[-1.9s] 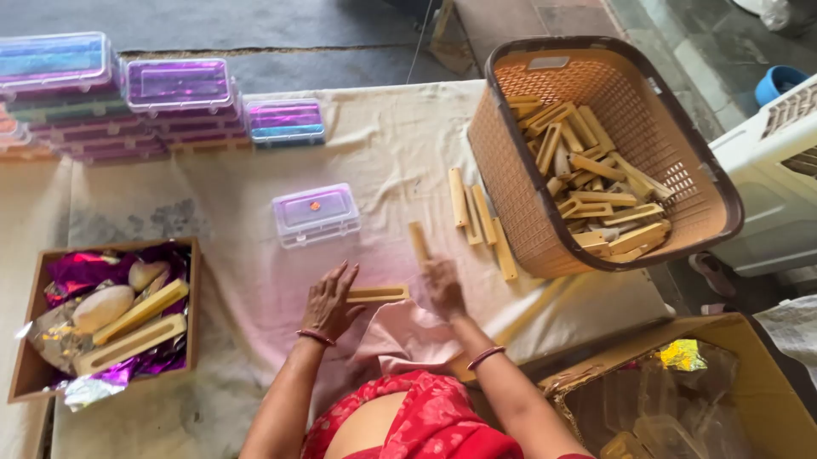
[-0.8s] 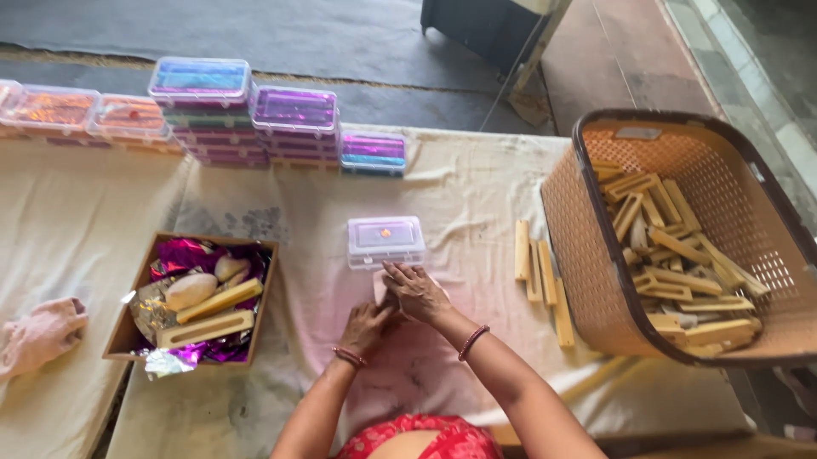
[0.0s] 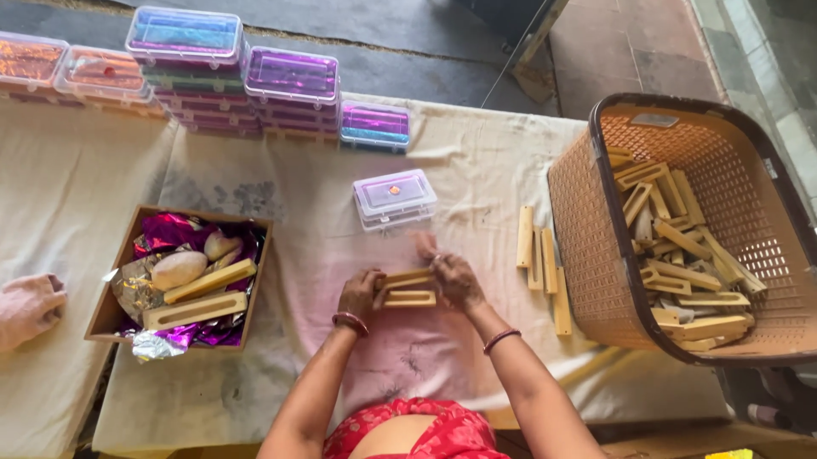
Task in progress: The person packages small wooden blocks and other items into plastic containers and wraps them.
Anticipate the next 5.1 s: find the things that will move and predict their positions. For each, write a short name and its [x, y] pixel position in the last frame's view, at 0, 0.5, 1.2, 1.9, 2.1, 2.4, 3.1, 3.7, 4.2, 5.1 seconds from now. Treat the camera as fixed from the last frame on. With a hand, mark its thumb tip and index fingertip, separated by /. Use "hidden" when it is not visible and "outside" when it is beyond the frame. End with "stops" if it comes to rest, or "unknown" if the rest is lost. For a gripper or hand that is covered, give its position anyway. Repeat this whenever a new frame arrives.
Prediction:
pink cloth: [428, 249] [399, 263] [405, 261] [398, 285] [417, 275] [398, 280] [386, 251] [407, 254] [405, 262] [410, 262]
slotted wooden block: [410, 298] [395, 301] [400, 302] [416, 290] [420, 287] [427, 282] [430, 268] [436, 272] [437, 270] [393, 282]
slotted wooden block: [407, 277] [425, 269] [402, 276] [415, 270] [392, 274] [420, 264] [424, 255] [432, 259] [431, 258] hidden
left hand: [387, 287]/[383, 275] [388, 287]/[381, 274] [389, 287]/[380, 276] [372, 284]/[370, 264] [392, 309]/[380, 285] [374, 305]/[376, 278] [383, 303]/[378, 285] [389, 297]/[382, 277] [389, 294]/[384, 272] [386, 294]/[377, 277]
right hand: [432, 268]/[430, 258] [404, 283]/[390, 269] [413, 279]/[404, 274] [403, 316]/[391, 300] [426, 301]/[421, 298] [389, 297]/[386, 296] [381, 288]/[378, 261] [406, 278]/[388, 256] [379, 277]/[382, 271] [412, 264]/[407, 267]

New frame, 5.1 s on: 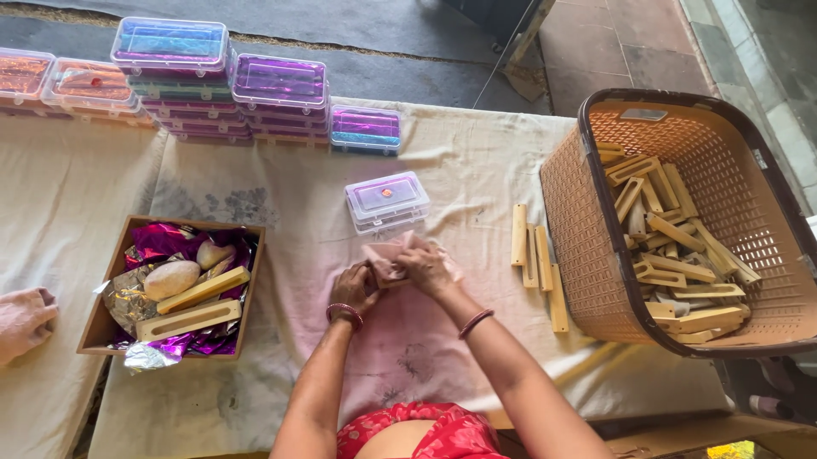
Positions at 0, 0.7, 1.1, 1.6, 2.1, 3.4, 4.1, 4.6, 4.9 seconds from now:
pink cloth: [403, 258] [404, 250] [407, 252] [427, 247] [419, 254] [400, 273] [415, 282] [450, 293] [443, 284]
slotted wooden block: [387, 279] [395, 275] [391, 274] [402, 273] [394, 277] [430, 271] [427, 272] [391, 282] [388, 284]
slotted wooden block: hidden [387, 267] [390, 265] [396, 263] [400, 261] [417, 263] stops
right hand: [406, 260]/[401, 263] [406, 260]/[410, 261] [399, 259]/[399, 260] [430, 261]/[426, 263] [391, 287]/[394, 248] [383, 297]/[381, 283] [397, 288]/[389, 286] [416, 282]/[411, 277] [427, 295]/[408, 278]

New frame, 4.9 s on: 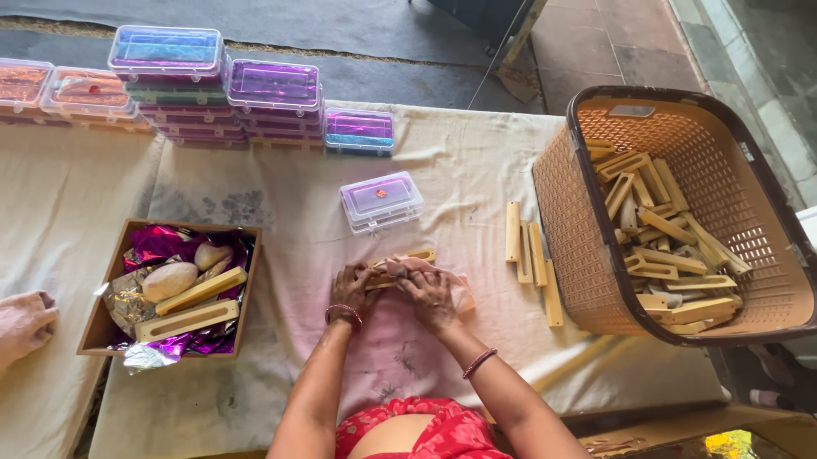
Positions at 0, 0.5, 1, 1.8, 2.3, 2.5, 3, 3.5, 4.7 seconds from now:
pink cloth: [437, 282] [410, 265] [426, 247] [416, 240] [439, 273] [405, 265] [423, 254] [424, 245] [400, 270]
slotted wooden block: [383, 283] [391, 285] [397, 279] [396, 287] [404, 279] [399, 285] [386, 299] [389, 287] hidden
left hand: [383, 290]/[377, 273] [390, 273]/[393, 281] [372, 270]/[394, 282] [382, 279]/[394, 286] [383, 276]/[396, 288] [384, 279]/[394, 279] [364, 271]/[392, 287] [358, 269]/[391, 288] [344, 267]/[377, 279]
right hand: [421, 292]/[402, 276] [427, 279]/[422, 280] [404, 276]/[406, 244] [410, 287]/[413, 257] [440, 261]/[437, 268] [383, 284]/[379, 279] [381, 298]/[393, 259] [393, 274]/[405, 241] [368, 331]/[372, 289]

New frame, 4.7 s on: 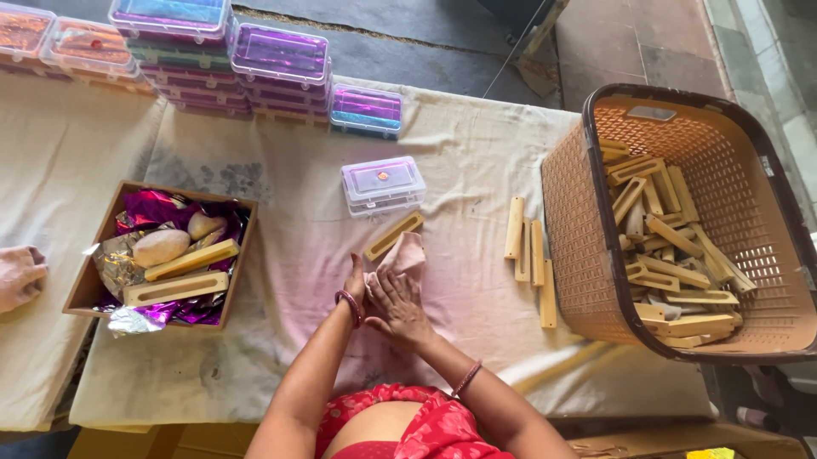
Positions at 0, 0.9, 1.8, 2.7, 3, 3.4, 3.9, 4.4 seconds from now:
pink cloth: [403, 260] [409, 257] [439, 243] [404, 266] [416, 254] [412, 265] [441, 267] [418, 258]
slotted wooden block: [393, 236] [393, 236] [393, 236] [393, 236] [393, 236] [396, 242] [400, 262] [401, 270]
left hand: [348, 252]/[380, 267] [355, 257]/[385, 270] [356, 259]/[388, 277] [357, 256]/[385, 276] [370, 261]/[387, 270] [378, 265]/[381, 254] [388, 271]/[393, 274] [388, 270]/[399, 271]
right hand: [367, 318]/[374, 277] [376, 305]/[382, 265] [399, 268]/[417, 238] [384, 283]/[388, 280] [393, 270]/[393, 262] [396, 296]/[393, 285] [420, 279]/[420, 271] [405, 279]/[405, 266]

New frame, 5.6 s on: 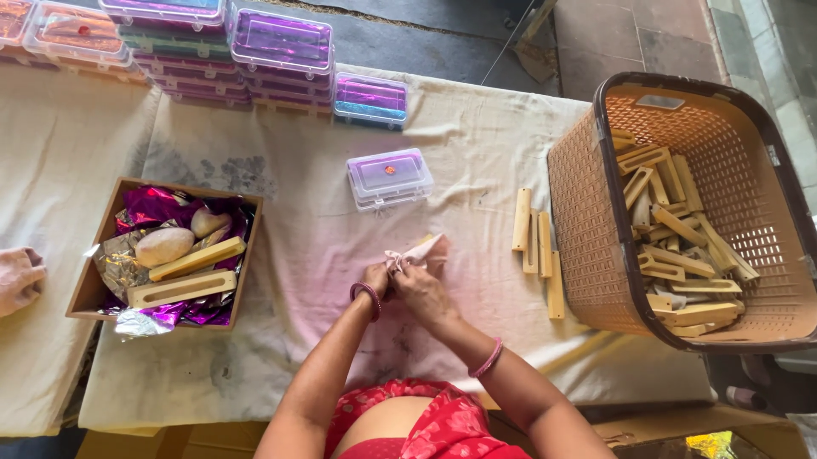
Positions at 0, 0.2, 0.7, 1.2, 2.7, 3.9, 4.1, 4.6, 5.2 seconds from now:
pink cloth: [421, 254] [450, 230] [420, 233] [416, 238] [446, 258] [457, 252] [435, 264] [448, 257] [422, 238]
slotted wooden block: [407, 259] [409, 262] [406, 266] [401, 270] [402, 274] [405, 270] [392, 271] [405, 254] [383, 239]
left hand: [391, 256]/[399, 266] [392, 258]/[401, 269] [393, 256]/[400, 270] [393, 257]/[401, 272] [397, 284]/[397, 265] [396, 284]/[395, 263] [389, 279]/[391, 265] [386, 274]/[380, 250] [373, 280]/[362, 236]
right hand: [402, 274]/[397, 264] [422, 241]/[426, 244] [415, 249]/[413, 244] [415, 264]/[415, 253] [421, 261]/[424, 264] [425, 257]/[424, 254] [402, 276]/[399, 267] [422, 268]/[420, 257] [393, 260]/[394, 255]

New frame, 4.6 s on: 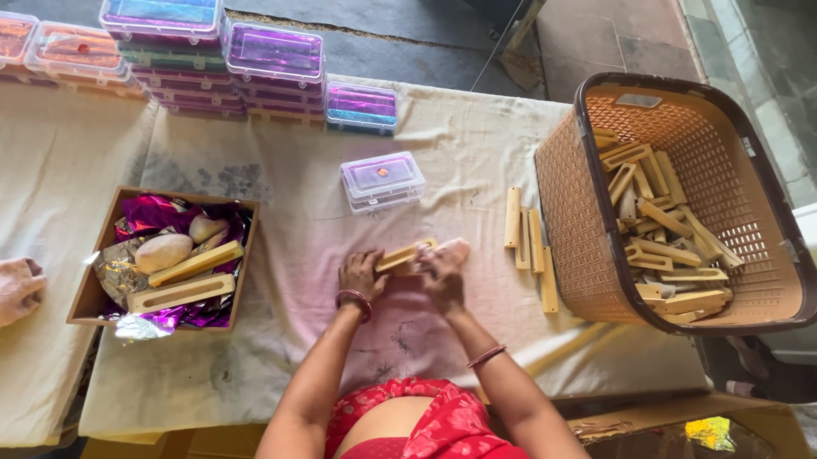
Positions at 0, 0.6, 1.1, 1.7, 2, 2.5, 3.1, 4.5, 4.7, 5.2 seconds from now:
pink cloth: [447, 255] [421, 238] [438, 237] [419, 243] [405, 244] [411, 255] [428, 251] [417, 255] [414, 252] [399, 267]
slotted wooden block: [407, 269] [401, 269] [395, 268] [384, 272] [414, 264] [382, 279] hidden hidden hidden [421, 264]
slotted wooden block: [405, 255] [383, 241] [374, 240] [377, 242] [375, 245] [376, 240] [391, 269] hidden hidden [380, 237]
left hand: [388, 275]/[381, 251] [374, 281]/[363, 238] [373, 270]/[370, 250] [381, 284]/[371, 269] [382, 282]/[369, 275] [377, 271]/[370, 262] [382, 286]/[382, 257] [385, 279]/[384, 247] [386, 280]/[392, 250] [370, 246]/[386, 241]
right hand: [422, 267]/[420, 256] [394, 260]/[394, 256] [419, 257]/[415, 248] [405, 268]/[403, 263] [393, 272]/[393, 263] [416, 292]/[402, 280] [412, 268]/[407, 253] [390, 278]/[393, 271] [393, 281]/[395, 270] [401, 281]/[400, 260]

